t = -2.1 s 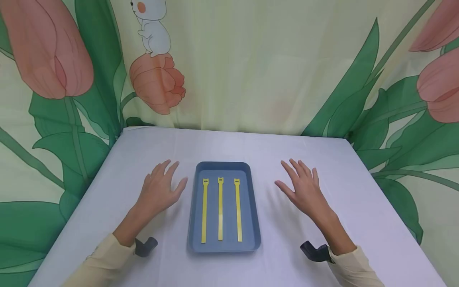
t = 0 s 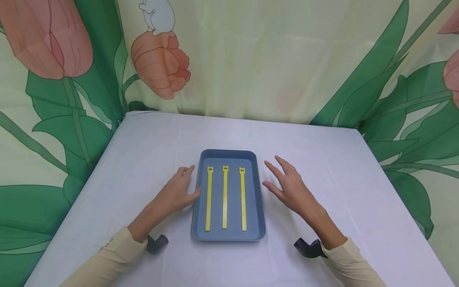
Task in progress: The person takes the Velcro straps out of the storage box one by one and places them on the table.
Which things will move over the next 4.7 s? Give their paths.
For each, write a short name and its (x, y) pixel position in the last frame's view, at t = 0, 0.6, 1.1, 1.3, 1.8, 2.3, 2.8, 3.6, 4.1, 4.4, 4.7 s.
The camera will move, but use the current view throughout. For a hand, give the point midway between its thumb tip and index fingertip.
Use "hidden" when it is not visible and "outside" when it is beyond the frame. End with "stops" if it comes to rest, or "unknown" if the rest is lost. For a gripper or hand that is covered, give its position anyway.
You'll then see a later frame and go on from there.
right hand: (268, 174) (260, 175) (256, 175) (255, 175) (248, 175) (245, 177) (241, 179) (238, 179) (234, 180) (231, 180) (228, 184)

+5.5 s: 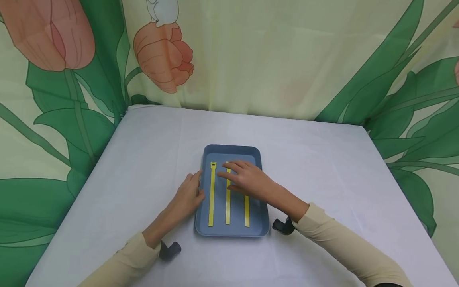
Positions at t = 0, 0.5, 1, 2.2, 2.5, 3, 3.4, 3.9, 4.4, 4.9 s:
right hand: (225, 183) (220, 183) (212, 184) (211, 192) (210, 193) (210, 196) (209, 196) stops

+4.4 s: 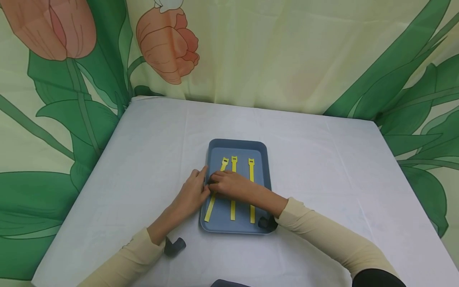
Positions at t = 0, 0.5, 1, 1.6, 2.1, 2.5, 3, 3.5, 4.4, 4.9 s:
yellow Velcro strap: (216, 189) (217, 189) (216, 189) (217, 189) (218, 189) (218, 189) (218, 188) (221, 188) (229, 188) (231, 184)
right hand: (212, 193) (212, 193) (212, 192) (214, 191) (214, 190) (215, 190) (216, 189) (221, 189) (225, 191) (229, 188)

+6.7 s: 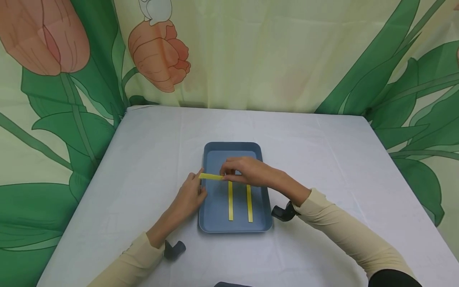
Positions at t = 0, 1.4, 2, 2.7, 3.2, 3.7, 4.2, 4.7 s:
yellow Velcro strap: (229, 179) (233, 172) (236, 170) (245, 170) (255, 170) (262, 170) (266, 170) (271, 169)
right hand: (225, 182) (230, 172) (234, 169) (242, 165) (252, 163) (261, 162) (265, 163) (270, 162)

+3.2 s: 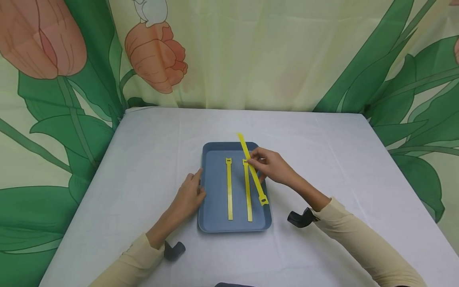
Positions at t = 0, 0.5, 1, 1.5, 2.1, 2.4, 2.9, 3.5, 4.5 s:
yellow Velcro strap: (252, 169) (260, 169) (264, 169) (269, 168) (273, 170) (275, 170) (278, 172) (278, 174) (280, 176)
right hand: (250, 162) (259, 162) (263, 162) (268, 161) (273, 162) (275, 162) (279, 163) (279, 166) (282, 169)

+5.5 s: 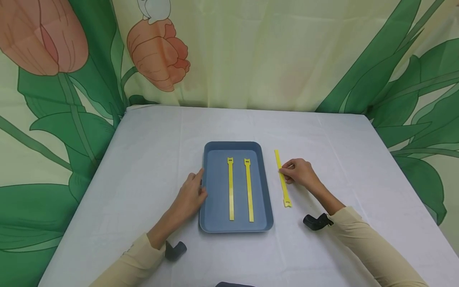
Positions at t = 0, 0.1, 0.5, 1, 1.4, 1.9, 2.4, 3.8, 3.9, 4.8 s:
right hand: (285, 171) (285, 171) (286, 168) (282, 166) (279, 164) (274, 162) (265, 160) (242, 174) (240, 174) (231, 187)

